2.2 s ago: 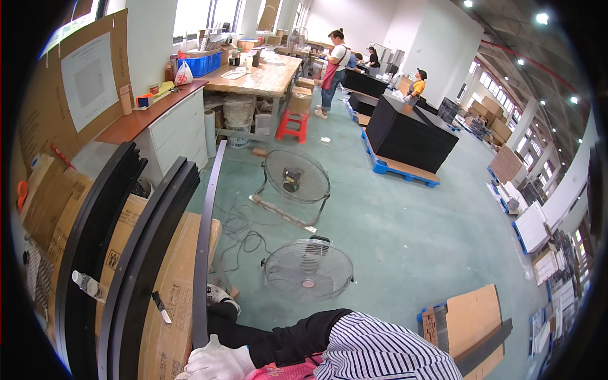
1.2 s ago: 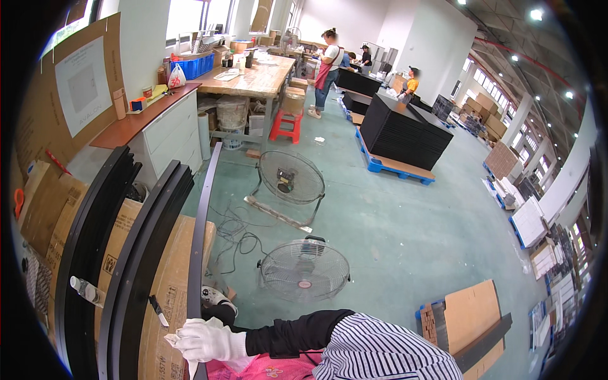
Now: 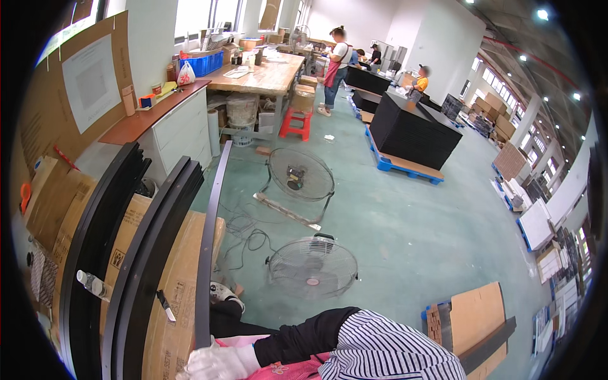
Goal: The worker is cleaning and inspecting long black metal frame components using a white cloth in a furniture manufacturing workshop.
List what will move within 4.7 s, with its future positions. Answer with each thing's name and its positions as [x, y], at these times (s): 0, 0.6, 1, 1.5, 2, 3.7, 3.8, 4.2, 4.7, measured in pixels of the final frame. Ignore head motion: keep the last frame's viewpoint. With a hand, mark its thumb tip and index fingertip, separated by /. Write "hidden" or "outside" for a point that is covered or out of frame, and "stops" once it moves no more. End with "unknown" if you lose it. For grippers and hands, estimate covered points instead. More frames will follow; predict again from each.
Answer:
long black metal strip: [204, 261] [203, 261] [202, 261] [202, 262] [204, 262] [197, 271] [203, 267] [208, 261] [199, 271]
white cloth: [185, 374] [178, 352] [177, 352] [180, 353] [181, 353] [187, 345] [190, 327] [216, 331] [195, 312]
right hand: [201, 379]/outside [208, 371]/[187, 358] [212, 376]/[190, 360] [200, 366]/[194, 361] [200, 363]/[188, 357] [212, 355]/[197, 343] [208, 342]/[189, 327] [231, 339]/[223, 353] [204, 326]/[202, 318]

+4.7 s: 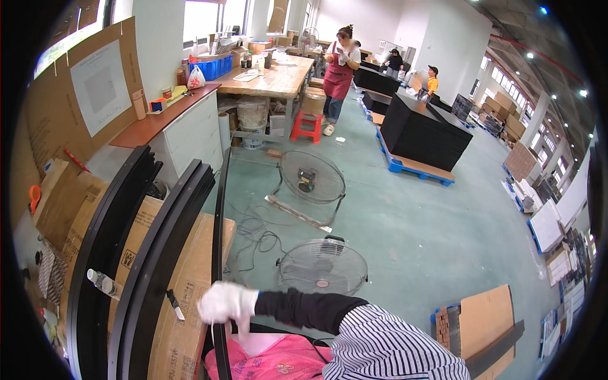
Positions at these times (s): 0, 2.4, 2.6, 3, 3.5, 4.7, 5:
long black metal strip: [218, 266] [251, 354] [256, 367] [244, 372] [240, 333] [243, 361] [232, 362]
white cloth: [211, 306] [241, 234] [251, 225] [226, 244] [221, 360] [222, 247] [214, 251]
right hand: [218, 320]/[217, 311] [255, 232]/[251, 229] [251, 212]/[252, 203] [231, 234]/[228, 220] [237, 357]/[236, 353] [222, 246]/[221, 239] [216, 256]/[218, 245]

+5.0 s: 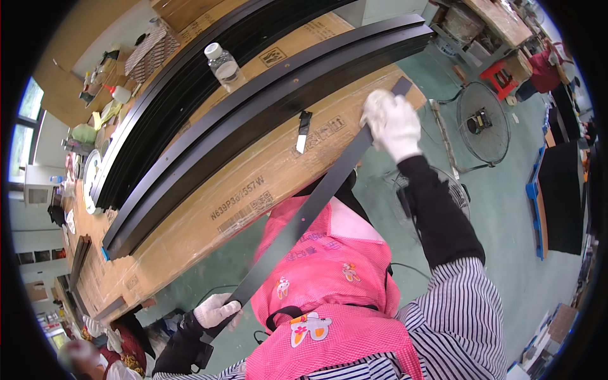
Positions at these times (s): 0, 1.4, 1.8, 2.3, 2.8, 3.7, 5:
long black metal strip: [296, 228] [299, 240] [283, 236] [299, 229] [315, 242] [344, 235] [347, 230]
white cloth: [375, 109] [354, 151] [345, 154] [340, 253] [377, 97] [369, 102] [369, 102]
small blade with black taped handle: [303, 131] [303, 131] [303, 131] [303, 131] [303, 131] [361, 223] [342, 254]
left hand: [238, 303]/[239, 313] [260, 293]/[262, 298] [213, 314]/[214, 315] [243, 289]/[247, 298] [267, 300]/[271, 310] [288, 312]/[291, 320] [289, 309]/[292, 318]
right hand: [372, 116]/[382, 107] [369, 145]/[376, 135] [335, 164]/[342, 153] [345, 249]/[347, 238] [319, 127]/[315, 118] [365, 230]/[362, 211] [354, 269]/[344, 262]

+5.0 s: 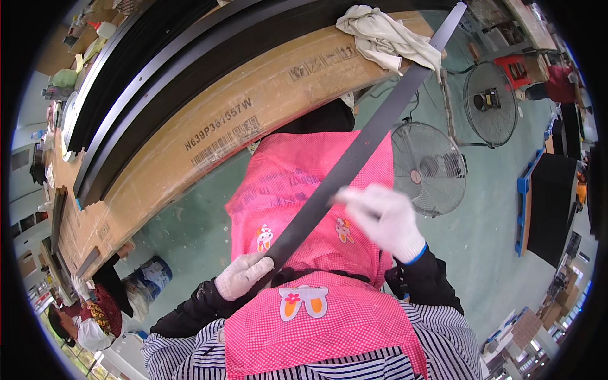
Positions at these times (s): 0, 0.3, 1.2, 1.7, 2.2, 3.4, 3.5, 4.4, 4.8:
long black metal strip: [344, 173] [350, 163] [356, 157] [345, 153] [304, 177] [361, 116] [371, 106] [416, 102] [448, 99]
small blade with black taped handle: [339, 198] [398, 115] [417, 81] [375, 124] [309, 163] [280, 227] [351, 166] [412, 134] [447, 149]
left hand: [269, 261]/[272, 270] [270, 260]/[272, 271] [261, 251]/[272, 266] [279, 201]/[297, 228] [218, 239]/[241, 265] [258, 235]/[272, 227] [259, 236]/[261, 242] [236, 284]/[240, 278] [210, 227]/[210, 201]
right hand: [351, 218]/[340, 208] [407, 124]/[405, 109] [415, 87]/[414, 81] [380, 137]/[378, 123] [321, 176]/[318, 168] [284, 236]/[273, 208] [330, 178]/[332, 159] [390, 125]/[386, 114] [426, 134]/[417, 117]

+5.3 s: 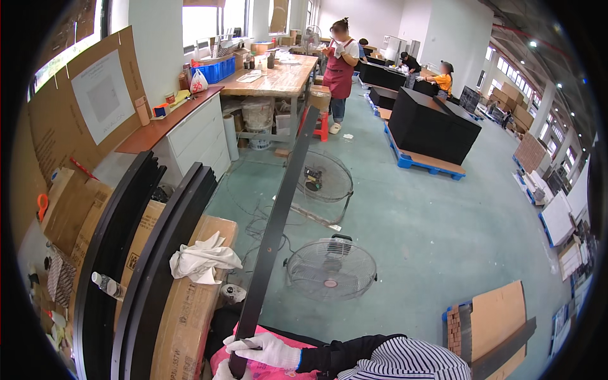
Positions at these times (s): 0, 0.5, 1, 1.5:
long black metal strip: [274, 233] [284, 237] [285, 237] [273, 241]
small blade with black taped handle: [249, 344] [271, 307] [263, 334] [256, 343]
left hand: [245, 367]/[232, 356] [255, 373]/[242, 368] [263, 365]/[245, 352] [265, 363]/[249, 357]
right hand: [240, 354]/[228, 351] [255, 315]/[245, 307] [250, 340]/[243, 334] [246, 351]/[241, 346]

